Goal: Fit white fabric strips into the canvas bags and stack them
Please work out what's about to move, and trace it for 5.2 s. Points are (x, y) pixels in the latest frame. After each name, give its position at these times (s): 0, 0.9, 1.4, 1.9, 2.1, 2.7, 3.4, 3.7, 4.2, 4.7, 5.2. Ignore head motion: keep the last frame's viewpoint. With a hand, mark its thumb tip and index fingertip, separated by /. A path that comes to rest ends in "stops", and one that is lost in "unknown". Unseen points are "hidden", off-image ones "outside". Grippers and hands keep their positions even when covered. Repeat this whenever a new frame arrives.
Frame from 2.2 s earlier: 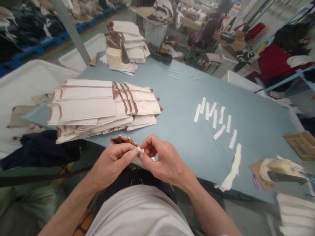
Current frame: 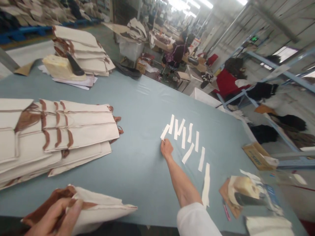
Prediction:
white fabric strip: (165, 132) (77, 214) (20, 234) hidden hidden outside hidden outside outside outside outside
right hand: (160, 140)/(163, 139) (72, 228)/(73, 229) (74, 235)/(73, 230) unknown

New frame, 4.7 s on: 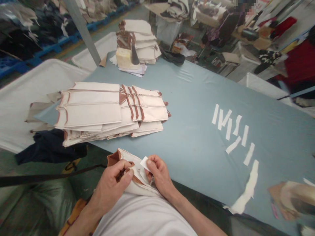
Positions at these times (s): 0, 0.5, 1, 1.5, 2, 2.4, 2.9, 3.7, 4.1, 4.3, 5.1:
cream canvas bag with brown lining: (135, 178) (138, 173) (137, 167) (135, 175) (135, 172) (133, 163) (134, 174) (136, 181) stops
white fabric strip: (145, 164) (151, 161) (147, 161) (142, 164) (142, 162) (143, 161) (141, 178) (147, 183) (145, 201) (142, 201) (141, 217)
left hand: (133, 170)/(129, 181) (132, 157)/(127, 177) (139, 149)/(134, 170) (138, 153)/(129, 177) (133, 155)/(131, 175) (138, 163)/(142, 170) (133, 167)/(135, 177) (134, 164)/(134, 174) (129, 172)/(128, 180) (127, 171)/(130, 174) (127, 178)/(131, 175)
right hand: (146, 159)/(147, 167) (150, 154)/(156, 161) (147, 158)/(152, 167) (145, 158)/(148, 167) (144, 159)/(146, 167) (142, 159)/(147, 165) (132, 164)/(142, 169) (138, 162)/(142, 145) (129, 178)/(150, 170) (129, 175)/(149, 171) (140, 182)/(144, 183)

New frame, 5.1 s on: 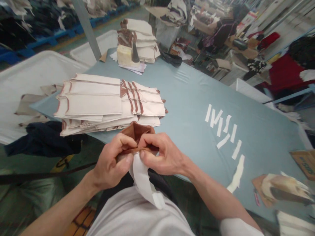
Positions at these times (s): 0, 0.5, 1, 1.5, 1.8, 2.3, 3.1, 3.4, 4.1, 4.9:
cream canvas bag with brown lining: (138, 156) (144, 157) (145, 169) (147, 205) (151, 180) (167, 191) (151, 197) (150, 200) (147, 191) (148, 185)
white fabric strip: (144, 182) (149, 190) (151, 209) outside (122, 210) hidden hidden hidden hidden hidden
left hand: (131, 153)/(134, 151) (144, 155)/(125, 170) (144, 168)/(125, 177) (130, 199)/(105, 225) (119, 147)/(131, 149) (160, 148)/(166, 150) (144, 155)/(151, 160) (141, 157)/(149, 164) (145, 157)/(143, 168) (126, 141)/(122, 155)
right hand: (143, 155)/(146, 156) (146, 162)/(153, 166) (147, 171)/(153, 177) (152, 178)/(150, 168) (174, 159)/(178, 161) (168, 153)/(175, 155) (158, 156)/(160, 160) (151, 161)/(158, 162) (157, 159)/(156, 164) (170, 161)/(182, 161)

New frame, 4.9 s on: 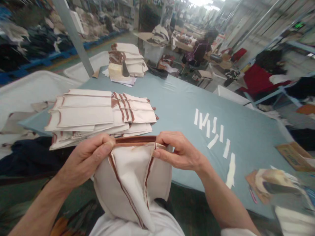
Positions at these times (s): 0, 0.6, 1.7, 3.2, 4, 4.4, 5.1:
cream canvas bag with brown lining: (133, 177) (146, 182) (142, 179) (144, 180) (139, 175) (147, 170) (145, 168)
left hand: (113, 140)/(111, 155) (139, 151)/(137, 163) (136, 151)/(138, 157) (140, 159)/(123, 172) (120, 147)/(115, 157) (136, 139)/(137, 159) (139, 154)/(136, 165)
right hand: (149, 152)/(163, 155) (141, 162)/(155, 161) (143, 154)/(155, 159) (144, 163)/(146, 163) (150, 158)/(160, 158) (138, 157)/(149, 156) (137, 157)/(150, 155)

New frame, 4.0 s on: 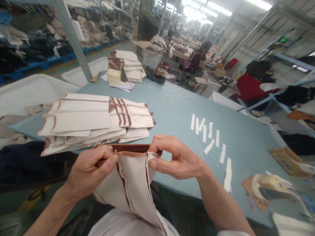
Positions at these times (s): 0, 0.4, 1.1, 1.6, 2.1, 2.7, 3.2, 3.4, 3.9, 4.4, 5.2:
cream canvas bag with brown lining: (134, 184) (142, 178) (140, 176) (140, 175) (142, 176) (144, 177) (143, 180) stops
left hand: (115, 154)/(110, 164) (131, 147)/(132, 166) (134, 161)/(131, 173) (135, 161)/(130, 175) (134, 159)/(133, 171) (139, 162)/(135, 173) (137, 163)/(135, 175) (136, 163)/(135, 174) (134, 166)/(132, 175) (131, 166)/(132, 172) (136, 165)/(136, 176)
right hand: (145, 165)/(155, 166) (133, 164)/(144, 164) (132, 165)/(145, 162) (138, 161)/(148, 164) (140, 158)/(146, 162) (138, 159)/(144, 162) (142, 165)/(145, 165) (140, 165)/(146, 166) (139, 166)/(143, 169) (137, 165)/(140, 166) (136, 164)/(141, 165)

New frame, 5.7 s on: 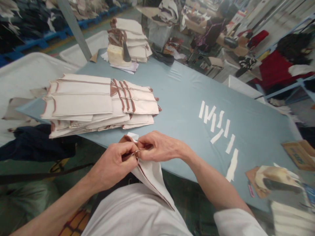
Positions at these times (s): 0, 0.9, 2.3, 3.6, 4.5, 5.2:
cream canvas bag with brown lining: (148, 170) (135, 155) (142, 161) (140, 157) (134, 155) (136, 149)
left hand: (136, 158)/(133, 165) (139, 149)/(139, 154) (130, 156)/(132, 167) (128, 152)/(131, 160) (129, 157)/(133, 166) (132, 155)/(137, 164)
right hand: (140, 157)/(149, 153) (142, 147)/(141, 150) (140, 152)/(138, 158) (138, 149)/(136, 153) (145, 153)/(143, 160) (149, 169)/(151, 173)

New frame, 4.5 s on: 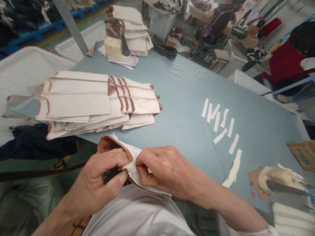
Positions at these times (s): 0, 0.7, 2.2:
cream canvas bag with brown lining: (132, 167) (133, 161) (131, 152)
left hand: (125, 170)/(130, 181) (129, 167)/(135, 178) (131, 147)/(137, 155)
right hand: (144, 164)/(142, 172) (147, 187)/(150, 195) (136, 153)/(139, 153)

